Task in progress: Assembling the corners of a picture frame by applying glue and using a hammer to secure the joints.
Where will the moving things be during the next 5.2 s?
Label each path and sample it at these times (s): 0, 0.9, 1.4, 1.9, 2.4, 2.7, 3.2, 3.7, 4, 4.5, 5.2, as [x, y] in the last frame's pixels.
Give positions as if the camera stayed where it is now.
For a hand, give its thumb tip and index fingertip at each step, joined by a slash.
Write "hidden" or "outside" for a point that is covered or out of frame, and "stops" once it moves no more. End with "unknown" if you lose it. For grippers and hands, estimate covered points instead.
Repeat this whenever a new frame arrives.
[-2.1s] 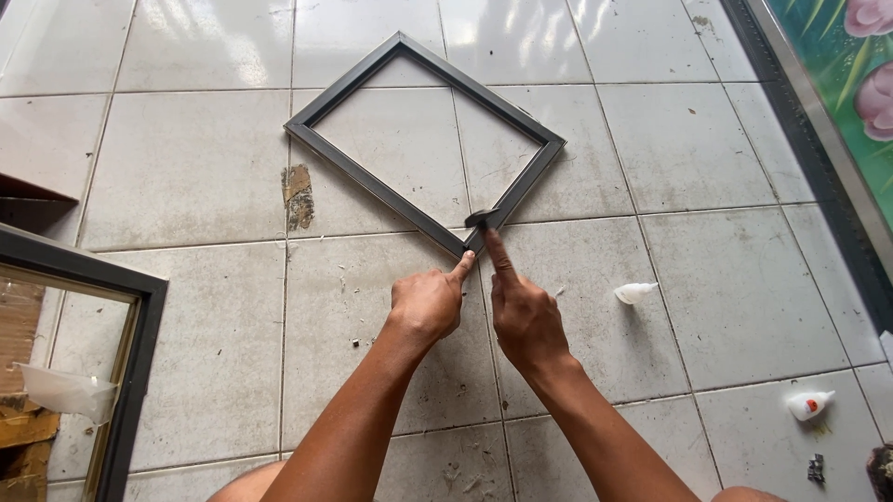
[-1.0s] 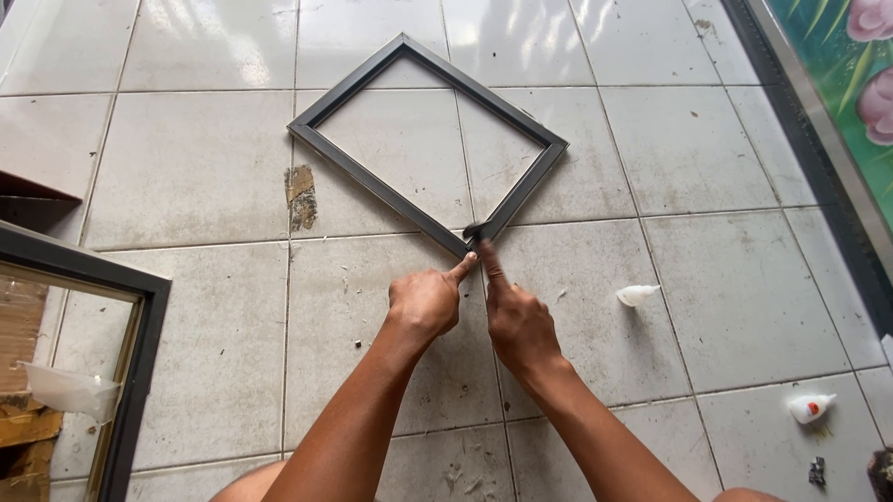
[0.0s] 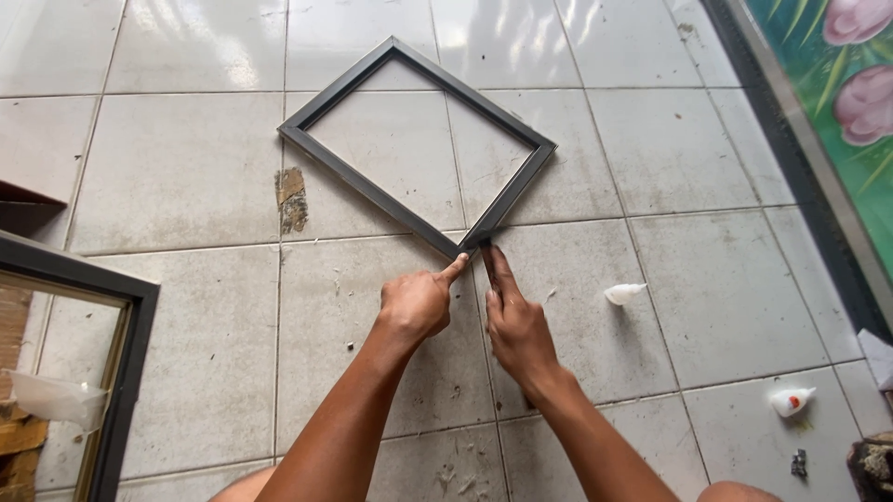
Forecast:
rectangular picture frame, cream front and dark back: [417, 148] [411, 134] outside [483, 154] [466, 161] [462, 163] [446, 176] [431, 167] [427, 165] [474, 109] [455, 93]
hammer with wooden handle: [504, 310] [498, 363] stops
left hand: [434, 303]/[459, 262] [359, 213]/[383, 229] [409, 182]/[438, 168] [466, 228]/[426, 218] [425, 214]/[425, 236] [427, 217]/[426, 241] [414, 208]/[426, 231] [379, 207]/[402, 232] [374, 206]/[397, 231] [369, 182]/[402, 188] [417, 200]/[409, 198]
right hand: [491, 295]/[492, 250] [419, 237]/[440, 222] [496, 140]/[479, 128] [511, 222]/[498, 215] [519, 214]/[485, 210] [494, 230]/[485, 228] [524, 214]/[502, 222] [513, 223]/[501, 223] [511, 220]/[497, 220] [546, 204]/[517, 206] [428, 169]/[434, 152]

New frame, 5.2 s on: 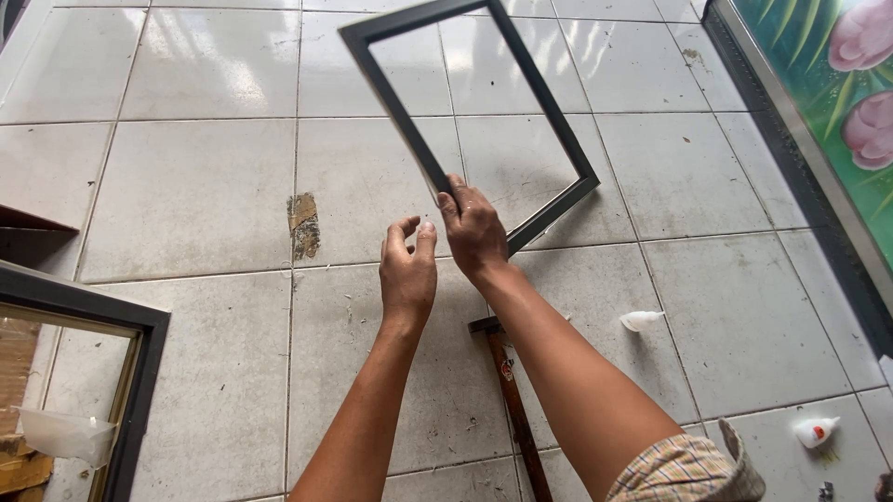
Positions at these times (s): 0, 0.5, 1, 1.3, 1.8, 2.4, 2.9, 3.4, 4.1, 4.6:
rectangular picture frame, cream front and dark back: [469, 119] [460, 155] [455, 158] stops
hammer with wooden handle: [512, 399] [512, 399] [512, 399] [512, 399] [512, 399] [512, 399] [512, 399] [528, 324] [513, 320] [505, 327]
left hand: [429, 225]/[420, 222] [443, 258]/[438, 244] [448, 309]/[464, 292] [463, 322]/[481, 305] [459, 309]/[458, 269] [456, 311]/[458, 269] [453, 310]/[456, 267] [438, 302]/[459, 263] stops
right hand: [440, 193]/[445, 175] [427, 213]/[437, 195] [556, 343]/[552, 332] [510, 330]/[503, 320] [501, 277]/[497, 272] [476, 270]/[477, 264] [494, 293]/[507, 300] [511, 305]/[518, 269] [492, 298]/[490, 252] [487, 304]/[480, 256]

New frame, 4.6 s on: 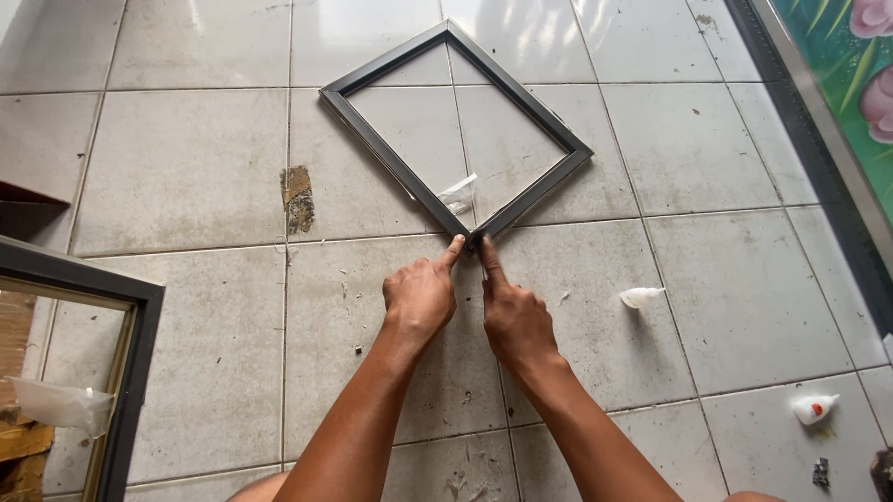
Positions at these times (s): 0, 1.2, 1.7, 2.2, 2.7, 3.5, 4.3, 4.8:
rectangular picture frame, cream front and dark back: [456, 134] [456, 136] [458, 126] [558, 166] [550, 166] [542, 161] [483, 192] [479, 186]
hammer with wooden handle: [504, 304] [503, 371] [510, 379] stops
left hand: [436, 281]/[459, 241] [442, 264]/[442, 221] [429, 239]/[416, 236] [434, 229]/[504, 227] [472, 213]/[484, 217] [436, 220]/[456, 240] [433, 229]/[451, 250] [557, 330]/[534, 253]
right hand: [486, 282]/[480, 233] [505, 313]/[524, 324] [430, 214]/[455, 195] [591, 232]/[576, 203] [616, 251]/[613, 236] [600, 240]/[581, 248] [568, 237]/[556, 240] [598, 204]/[579, 203]

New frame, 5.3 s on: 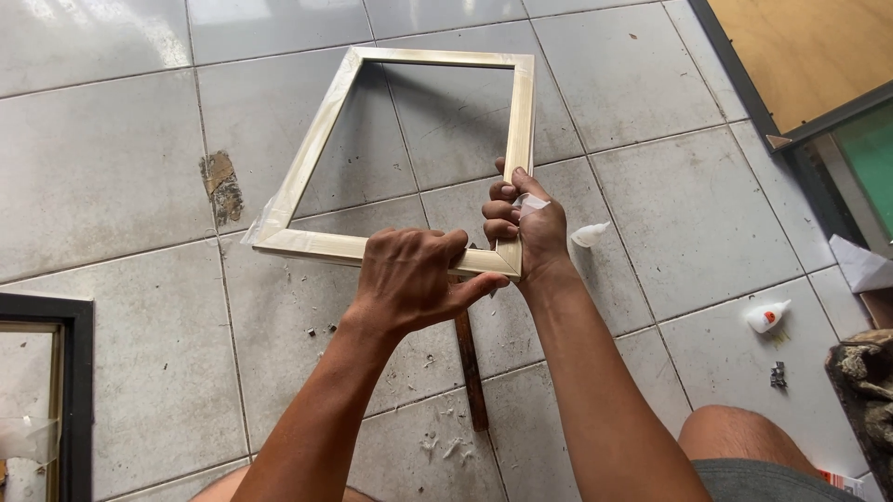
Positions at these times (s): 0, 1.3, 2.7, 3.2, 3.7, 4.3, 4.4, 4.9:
rectangular picture frame, cream front and dark back: [412, 156] [367, 168] [354, 162] stops
small plain white glue bottle: [589, 234] [589, 234] [532, 265] [532, 262] stops
left hand: [497, 280]/[447, 274] [492, 256]/[437, 266] [481, 245]/[427, 255] stops
right hand: [522, 169]/[503, 159] [617, 232]/[633, 227] [513, 268]/[520, 283] [512, 266]/[518, 283] [510, 265]/[526, 295] [507, 263]/[540, 302] stops

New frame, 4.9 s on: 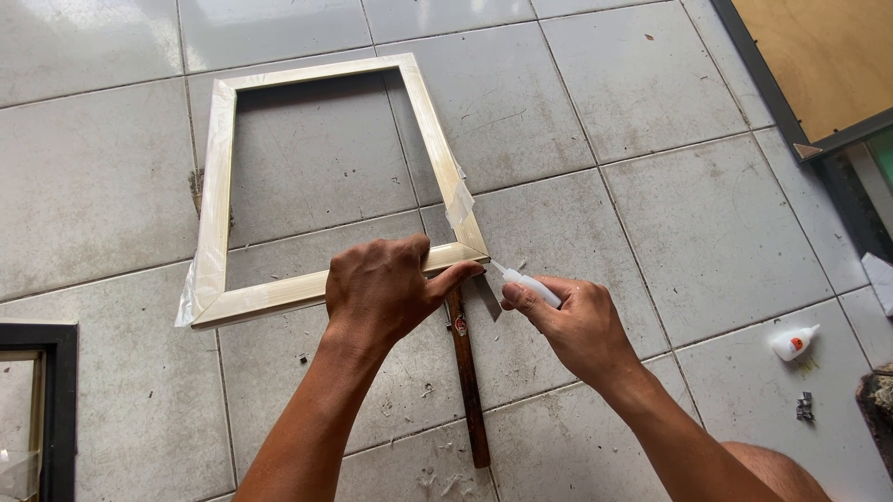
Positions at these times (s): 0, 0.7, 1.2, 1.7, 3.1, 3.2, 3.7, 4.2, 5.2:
rectangular picture frame, cream front and dark back: [332, 183] [337, 179] [378, 164] [385, 157] [385, 144] stops
small plain white glue bottle: [529, 286] [588, 234] stops
left hand: [472, 270]/[416, 279] [471, 276]/[416, 281] [476, 302]/[421, 292] [481, 306]/[424, 293] [473, 310]/[422, 288] stops
right hand: [500, 290]/[531, 335] [576, 243]/[585, 231] [506, 163]/[471, 178] [508, 159]/[487, 161] [509, 154]/[491, 160] stops

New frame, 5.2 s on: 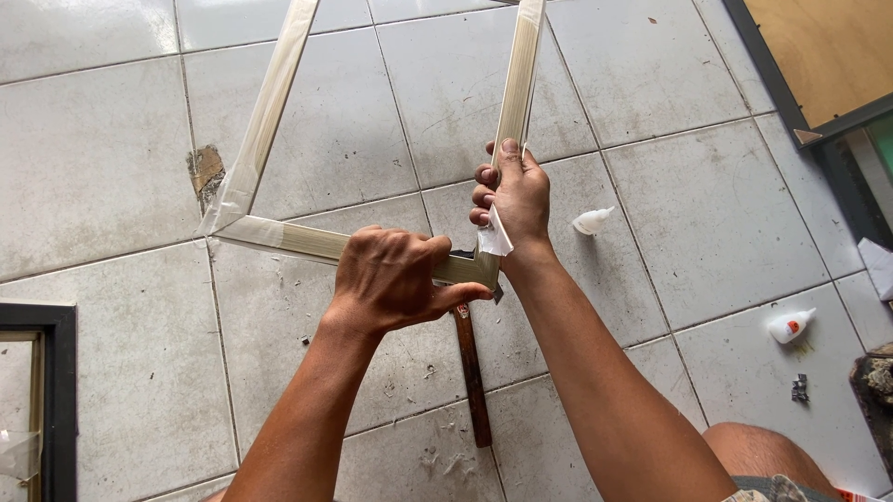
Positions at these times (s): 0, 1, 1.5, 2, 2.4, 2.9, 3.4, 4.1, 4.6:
left hand: [479, 293]/[427, 273] [481, 294]/[429, 274] [479, 294]/[429, 273] [479, 293]/[428, 273] [479, 293]/[427, 273] [481, 292]/[428, 273] [479, 292]/[427, 272] [464, 288]/[440, 259] [435, 268]/[439, 239]
right hand: [516, 139]/[497, 148] [515, 141]/[497, 149] [515, 140]/[496, 149] [513, 140]/[494, 147] [511, 140]/[494, 148] [512, 139]/[494, 147] [512, 138]/[494, 146] [515, 155]/[497, 162] [502, 245]/[499, 251]

